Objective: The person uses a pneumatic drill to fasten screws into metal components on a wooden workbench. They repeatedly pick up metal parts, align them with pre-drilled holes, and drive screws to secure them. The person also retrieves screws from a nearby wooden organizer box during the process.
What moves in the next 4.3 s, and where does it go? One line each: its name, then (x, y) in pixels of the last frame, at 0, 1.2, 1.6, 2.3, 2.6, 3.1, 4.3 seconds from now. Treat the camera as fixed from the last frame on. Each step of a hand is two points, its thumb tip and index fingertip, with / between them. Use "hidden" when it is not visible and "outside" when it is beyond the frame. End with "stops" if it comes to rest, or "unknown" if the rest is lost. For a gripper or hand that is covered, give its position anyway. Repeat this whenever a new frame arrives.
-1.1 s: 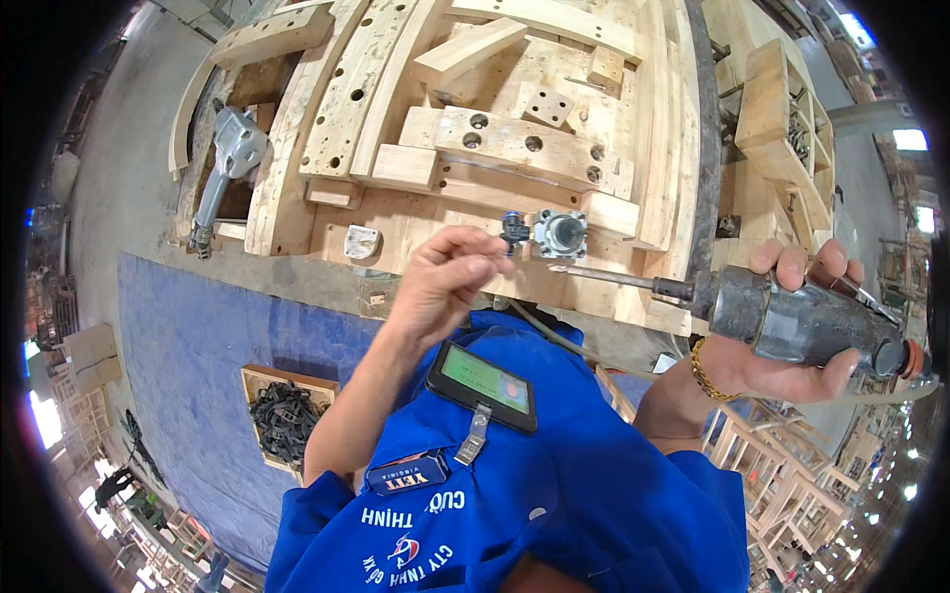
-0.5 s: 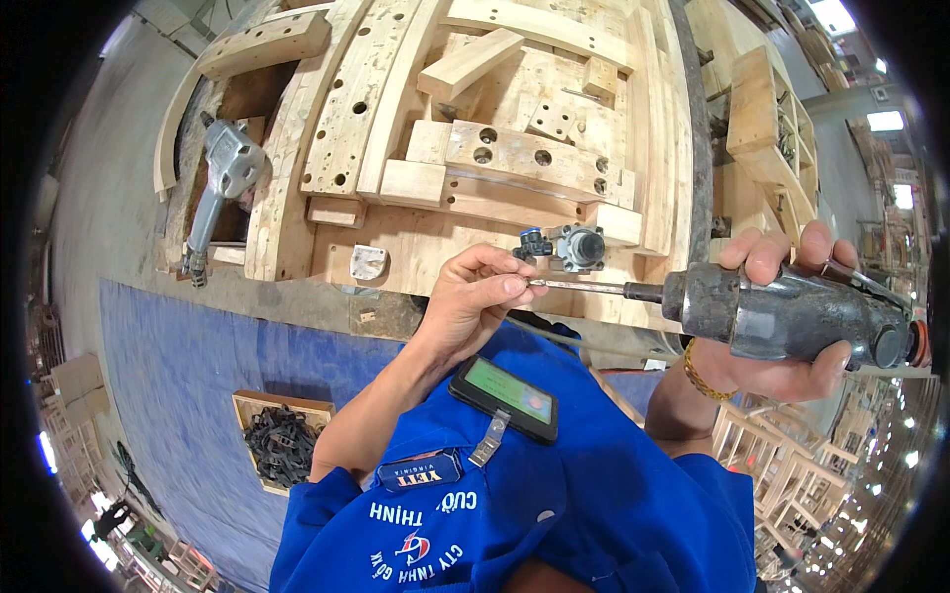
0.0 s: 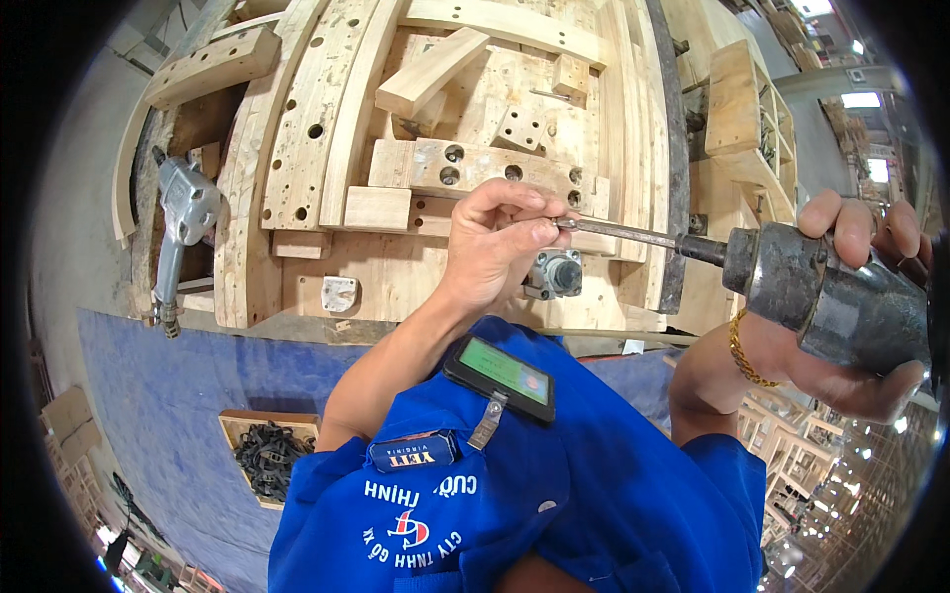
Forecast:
dark grey pneumatic drill: (831, 301) (711, 216) (661, 221) (610, 200) (612, 193) (608, 213) (623, 233)
small metal screw: (561, 222) (549, 251) (529, 252) hidden hidden hidden hidden
left hand: (546, 236)/(536, 205) (536, 252)/(549, 239) (523, 267)/(534, 235) (517, 294)/(511, 234) (517, 289)/(509, 232) (518, 291)/(508, 233) (518, 299)/(510, 233)

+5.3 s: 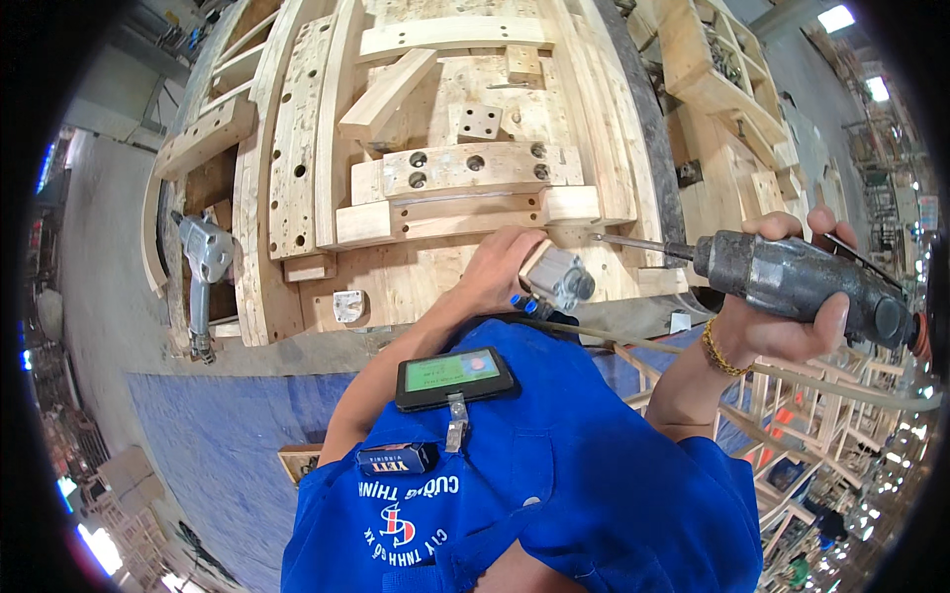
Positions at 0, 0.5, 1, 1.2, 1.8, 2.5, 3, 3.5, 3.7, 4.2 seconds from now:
dark grey pneumatic drill: (794, 279) (797, 286) (792, 224) (780, 195) hidden hidden hidden (814, 236) (868, 295) (839, 332)
metal pneumatic cylinder with blue fittings: (558, 277) (517, 258) stops
small metal screw: hidden hidden hidden hidden hidden hidden hidden (785, 45) (733, 98) (585, 187)
left hand: (541, 296)/(539, 238) (519, 288)/(491, 258) (774, 21)/(773, 17) (794, 18)/(789, 14) (777, 27)/(777, 33) (773, 24)/(771, 26) (787, 28)/(784, 24) (776, 28)/(773, 21) (723, 78)/(718, 60) (550, 178)/(541, 154)
right hand: (845, 302)/(836, 211) (824, 293)/(816, 234) (794, 217)/(785, 206) (784, 190)/(770, 181) unknown

